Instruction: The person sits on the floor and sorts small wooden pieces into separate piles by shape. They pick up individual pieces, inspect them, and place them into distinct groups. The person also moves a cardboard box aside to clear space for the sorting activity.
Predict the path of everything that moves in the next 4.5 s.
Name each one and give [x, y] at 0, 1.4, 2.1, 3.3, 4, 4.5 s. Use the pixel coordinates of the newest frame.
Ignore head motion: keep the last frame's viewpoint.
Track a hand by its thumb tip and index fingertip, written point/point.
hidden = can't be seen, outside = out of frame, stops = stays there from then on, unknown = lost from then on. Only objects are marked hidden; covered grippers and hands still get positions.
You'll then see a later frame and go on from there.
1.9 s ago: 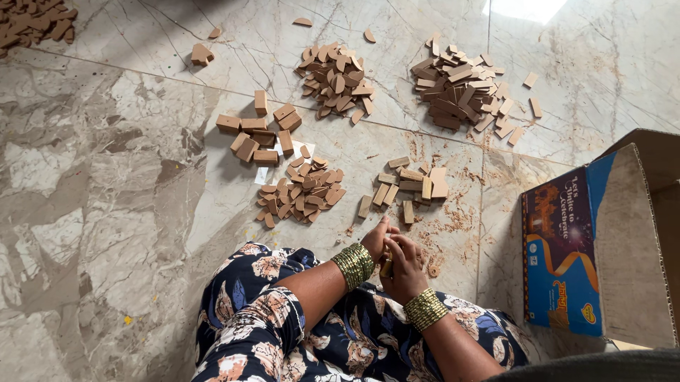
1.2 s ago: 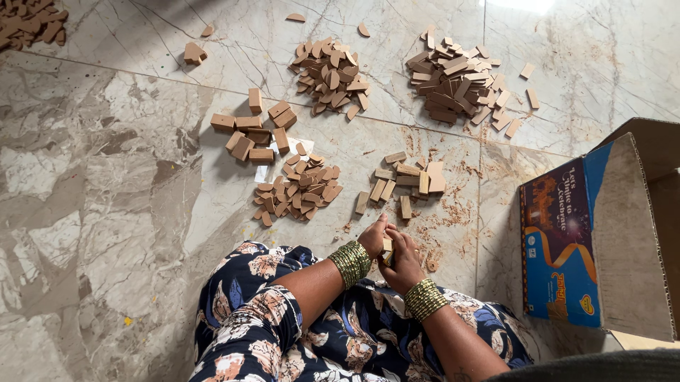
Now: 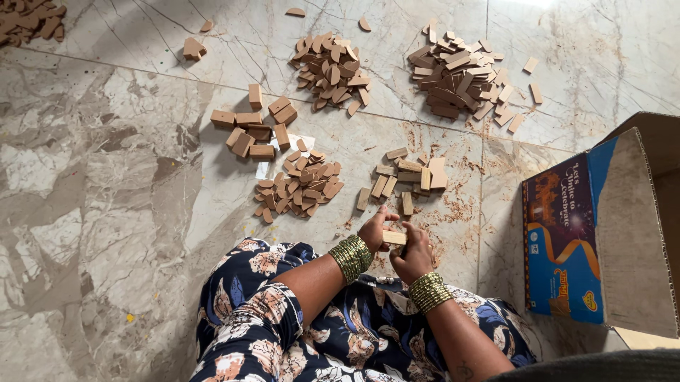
pale rectangular wooden block: [394, 238] [385, 224] [388, 231] stops
folded black and yellow sandpaper: [401, 250] [409, 239] [419, 232] [422, 236] [402, 249] [412, 238]
left hand: [382, 205]/[399, 218] [368, 196]/[384, 204] [371, 202]/[387, 210] [388, 210]/[390, 202] stops
right hand: [395, 255]/[404, 223] [405, 239]/[400, 229] [414, 237]/[414, 225] [414, 242]/[409, 225] [406, 256]/[401, 243] [408, 240]/[404, 224]

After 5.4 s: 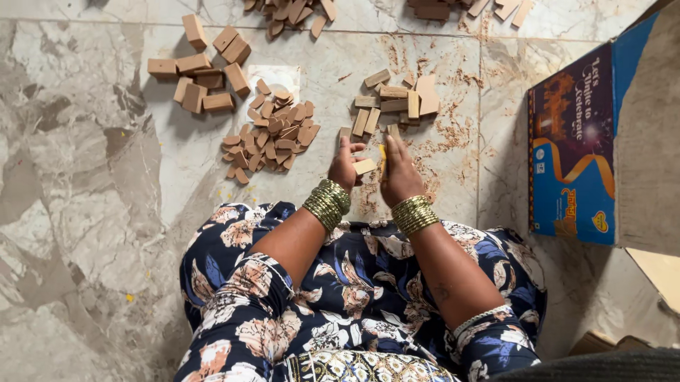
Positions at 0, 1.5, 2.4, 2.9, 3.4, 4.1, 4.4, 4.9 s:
pale rectangular wooden block: [364, 167] hidden [385, 164] [386, 160] [376, 170] [372, 158] [363, 157] [372, 167]
folded black and yellow sandpaper: [384, 159] [386, 170] [397, 167] [389, 173] [377, 180] [377, 173] [385, 170] [392, 167]
left hand: [342, 138]/[363, 147] [383, 161]/[380, 164] [381, 169]/[375, 166] [381, 165]/[381, 160] [380, 169]/[380, 170] [374, 155]/[375, 157] [356, 141]/[358, 141] [366, 152]/[375, 154]
right hand: [387, 166]/[385, 141] [384, 167]/[381, 144] [393, 176]/[396, 148] [390, 178]/[388, 150] [381, 181]/[375, 151] [375, 187]/[376, 153] [377, 176]/[381, 141] [392, 167]/[390, 143]

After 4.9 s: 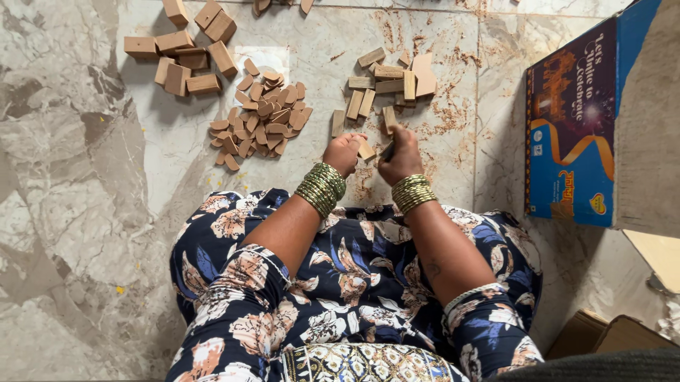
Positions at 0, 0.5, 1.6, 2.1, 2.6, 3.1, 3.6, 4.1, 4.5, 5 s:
pale rectangular wooden block: [365, 151] [371, 154] [376, 157] [375, 162] [369, 161] [363, 166] [358, 171] [365, 158] hidden hidden
folded black and yellow sandpaper: [387, 151] [388, 151] [394, 152] [391, 156] [377, 162] [362, 170] [362, 173] [359, 184] [378, 166] [378, 162]
left hand: [360, 136]/[369, 137] [365, 141]/[368, 145] [367, 152]/[377, 150] [370, 154]/[384, 158] [362, 134]/[366, 149] [348, 128]/[360, 157] [350, 128]/[363, 147] [358, 151]/[366, 139] [352, 153]/[357, 148] [244, 120]/[243, 101]
right hand: [387, 151]/[385, 126] [387, 156]/[387, 127] [388, 166]/[393, 135] [391, 164]/[387, 137] [375, 173]/[371, 144] [366, 173]/[358, 147] [360, 189]/[361, 153] [354, 198]/[363, 172] [377, 181]/[382, 158] [375, 173]/[377, 150]

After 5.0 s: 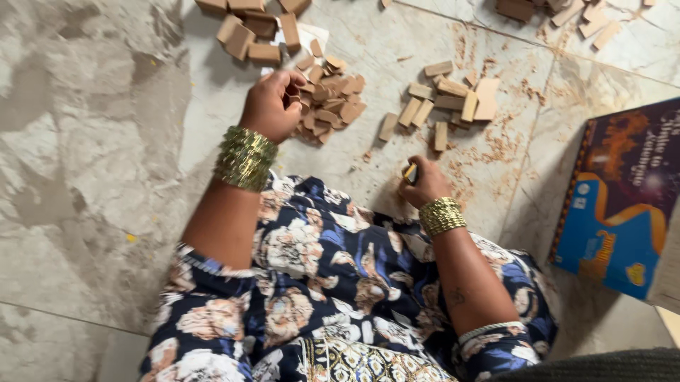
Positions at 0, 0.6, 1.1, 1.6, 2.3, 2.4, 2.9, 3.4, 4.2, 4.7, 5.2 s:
folded black and yellow sandpaper: [410, 173] [418, 171] [413, 175] [411, 181] [409, 179] [409, 180] [405, 179] [400, 177] [393, 186] [446, 159] [422, 178]
pale rectangular wooden block: [388, 126] [388, 126] [388, 126] [388, 126] [388, 126] [388, 126] [388, 126] [388, 126] [388, 126] [424, 150] [422, 135]
thick brown wooden block: [290, 32] [290, 32] [290, 32] [290, 32] [266, 26] stops
thick brown wooden block: [265, 53] [265, 53] [265, 53] [265, 53] [245, 46] stops
left hand: [296, 100]/[301, 81] [292, 91]/[277, 73] [307, 87]/[283, 76] [355, 62]/[342, 34] [318, 54]/[302, 32] [318, 55]/[300, 32] [375, 79]/[365, 51] [355, 88]/[341, 64] [336, 69]/[321, 55] [392, 132]/[398, 121] [390, 160]/[395, 155]
right hand: [405, 183]/[412, 161] [410, 183]/[417, 161] [405, 185]/[414, 162] [404, 190]/[411, 164] [401, 189]/[408, 163] [401, 188]/[408, 164] [398, 188]/[404, 164] [394, 185]/[399, 162] [389, 198]/[391, 170] [427, 155]/[450, 136] [413, 185]/[426, 157]

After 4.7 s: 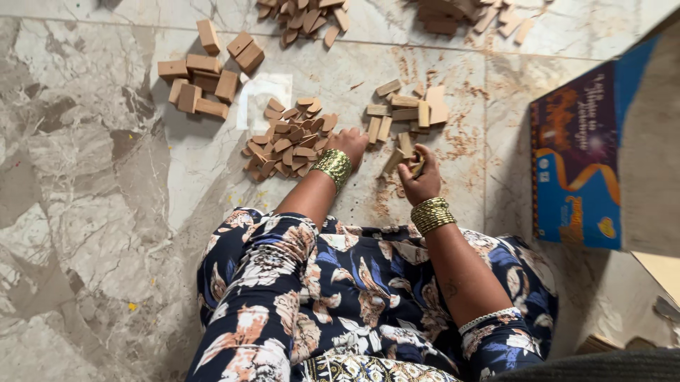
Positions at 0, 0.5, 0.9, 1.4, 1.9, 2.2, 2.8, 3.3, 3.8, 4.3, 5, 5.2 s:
pale rectangular wooden block: hidden hidden [396, 167] [395, 191] [392, 181] [395, 172] [386, 183] [387, 181] [388, 179] [389, 177] [400, 181] [396, 178]
folded black and yellow sandpaper: [416, 166] [399, 187] [406, 194] [400, 202] hidden hidden hidden [390, 191] [385, 198] [399, 186] [404, 189] [393, 198]
left hand: [363, 152]/[366, 141] [367, 178]/[371, 172] [397, 161]/[397, 155] [391, 156]/[410, 178] [382, 152]/[402, 176] [389, 146]/[403, 156] [385, 161]/[394, 167] [378, 169]/[387, 165] [363, 160]/[392, 178] [369, 157]/[393, 171] [382, 162]/[400, 179] [372, 160]/[392, 178]
right hand: [398, 166]/[415, 144] [393, 195]/[398, 167] [400, 199]/[404, 167] [395, 204]/[400, 166] [393, 200]/[395, 167] [386, 197]/[400, 161] [406, 190]/[390, 161] [392, 197]/[380, 169] [388, 193]/[378, 169] [397, 194]/[396, 164] [399, 194]/[407, 167] [392, 195]/[392, 164]

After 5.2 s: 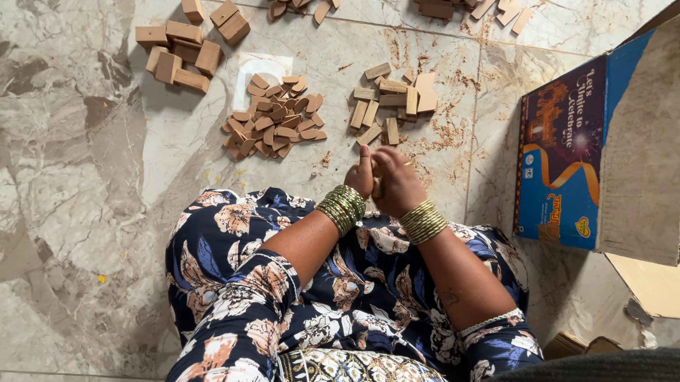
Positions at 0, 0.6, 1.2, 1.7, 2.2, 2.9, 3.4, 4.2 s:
pale rectangular wooden block: [384, 166] [375, 159] [385, 165] [398, 171] [397, 168] [395, 163] hidden hidden
folded black and yellow sandpaper: [377, 186] [388, 175] [393, 172] [401, 174] [387, 171] [396, 172] hidden hidden
left hand: [360, 147]/[380, 167] [363, 147]/[385, 163] [375, 150]/[385, 164] [393, 165]/[395, 172] [383, 157]/[392, 162] [394, 163]/[401, 166] [375, 148]/[397, 161] [373, 146]/[394, 166]
right hand: [376, 183]/[379, 151] [378, 175]/[385, 149] [386, 175]/[394, 154] [384, 177]/[389, 160] [385, 171]/[386, 153] [389, 174]/[395, 153] [373, 185]/[376, 153] [379, 184]/[380, 156]

